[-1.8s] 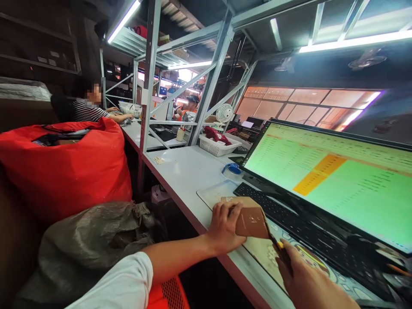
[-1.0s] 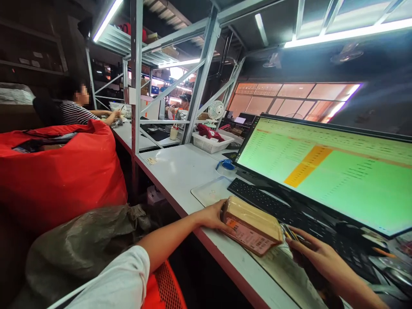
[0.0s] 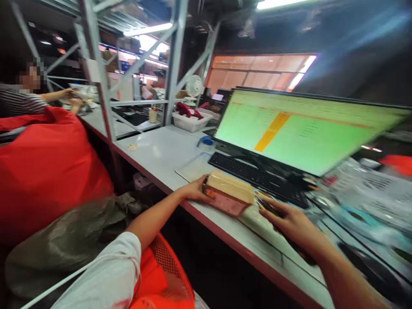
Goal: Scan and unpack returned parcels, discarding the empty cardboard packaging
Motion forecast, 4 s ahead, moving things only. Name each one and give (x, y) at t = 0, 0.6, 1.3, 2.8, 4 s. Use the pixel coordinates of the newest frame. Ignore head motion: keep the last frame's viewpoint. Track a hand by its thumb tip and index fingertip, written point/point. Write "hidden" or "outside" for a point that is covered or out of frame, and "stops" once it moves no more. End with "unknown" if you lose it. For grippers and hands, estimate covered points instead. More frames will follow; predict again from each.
small taped cardboard box: (228, 192) (223, 192) (223, 199) (232, 201) (227, 197)
yellow and black utility knife: (281, 219) (274, 229) (245, 170) (233, 177) (308, 246)
left hand: (213, 205)/(214, 176) (215, 204)/(214, 178) (213, 203)/(213, 181) (231, 200)/(230, 191) (225, 192)/(233, 188)
right hand: (254, 208)/(254, 197) (255, 215)/(249, 200) (216, 176)/(212, 177) (236, 178)/(237, 185) (240, 173)/(242, 185)

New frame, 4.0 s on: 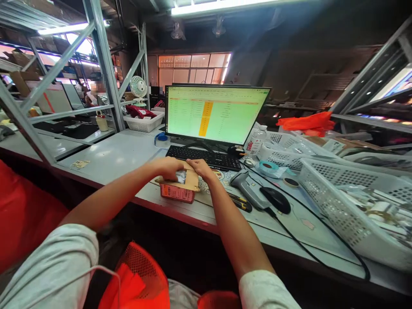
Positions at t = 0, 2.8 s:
left hand: (176, 180)/(183, 174) (172, 186)/(177, 185)
right hand: (185, 160)/(191, 169) (185, 189)/(186, 178)

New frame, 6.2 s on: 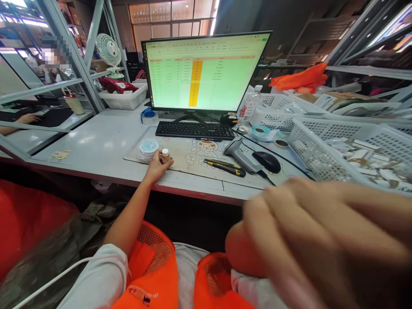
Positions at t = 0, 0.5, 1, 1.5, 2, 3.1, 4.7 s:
gray handheld barcode scanner: (243, 156) (243, 156) (238, 153) (237, 153) (229, 151) (241, 157) (241, 157)
small bottle with white cap: (165, 156) (169, 156) (168, 155) (175, 152) stops
round white tin with blue label: (149, 147) (149, 147) (149, 147) (149, 147) (150, 148) (150, 141) (196, 176)
round white tin with lettered lid: (147, 155) (147, 155) (147, 155) (147, 155) (151, 156) (151, 149) (161, 148)
clear plastic wrapper: (147, 152) (147, 152) (147, 152) (147, 152) (151, 152) (148, 137) hidden
left hand: (173, 161)/(165, 156) (174, 160)/(169, 154) (172, 155)/(170, 150) (176, 146)/(174, 139) (152, 158)/(144, 148) (147, 121)/(145, 134) (201, 190)/(199, 171)

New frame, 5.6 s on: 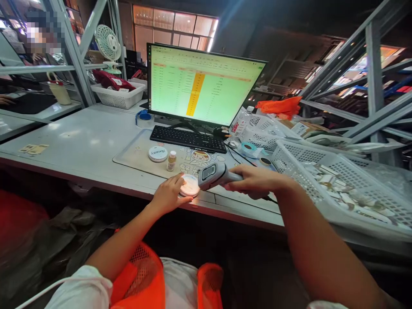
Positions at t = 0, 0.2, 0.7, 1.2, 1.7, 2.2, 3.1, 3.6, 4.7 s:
gray handheld barcode scanner: (216, 176) (211, 174) (211, 166) (208, 162) (226, 157) (231, 166) stops
small bottle with white cap: (172, 160) (172, 160) (170, 158) (174, 157) (183, 149) stops
round white tin with blue label: (189, 186) (190, 186) (189, 186) (189, 186) (189, 186) (189, 186) (185, 184) (140, 159) (140, 159)
round white tin with lettered lid: (158, 154) (158, 154) (158, 154) (158, 154) (158, 154) (161, 155) (186, 177) (138, 149) (138, 149)
left hand: (190, 197)/(186, 184) (192, 200)/(186, 185) (171, 149)/(170, 149) (171, 149)/(171, 149) (185, 144)/(186, 141) (166, 161)/(162, 147) (187, 189)/(188, 171) (180, 157)/(176, 145) (217, 166)/(213, 167)
right hand: (225, 190)/(231, 187) (217, 189)/(225, 186) (213, 179)/(218, 179) (213, 175)/(216, 176) (224, 164)/(229, 163) (249, 169)/(250, 162) (249, 171)/(248, 167) stops

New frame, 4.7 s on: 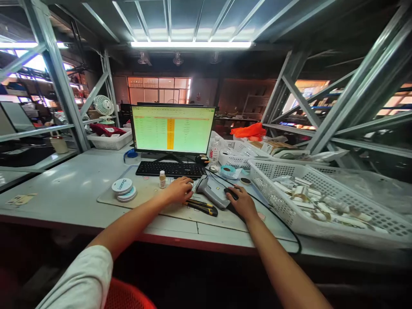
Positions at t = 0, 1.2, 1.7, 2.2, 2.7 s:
black computer mouse: (232, 193) (229, 196) (227, 203) stops
left hand: (192, 193)/(191, 194) (138, 194)/(138, 198) (135, 161)/(140, 167) (155, 159)/(158, 168) (133, 155)/(139, 160)
right hand: (227, 193)/(227, 188) (226, 194)/(226, 191) (200, 194)/(197, 188) (119, 247)/(118, 247) (155, 174)/(154, 164)

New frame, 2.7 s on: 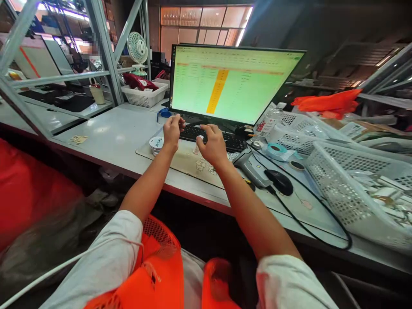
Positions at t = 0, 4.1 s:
left hand: (179, 111)/(183, 119) (85, 175)/(84, 139)

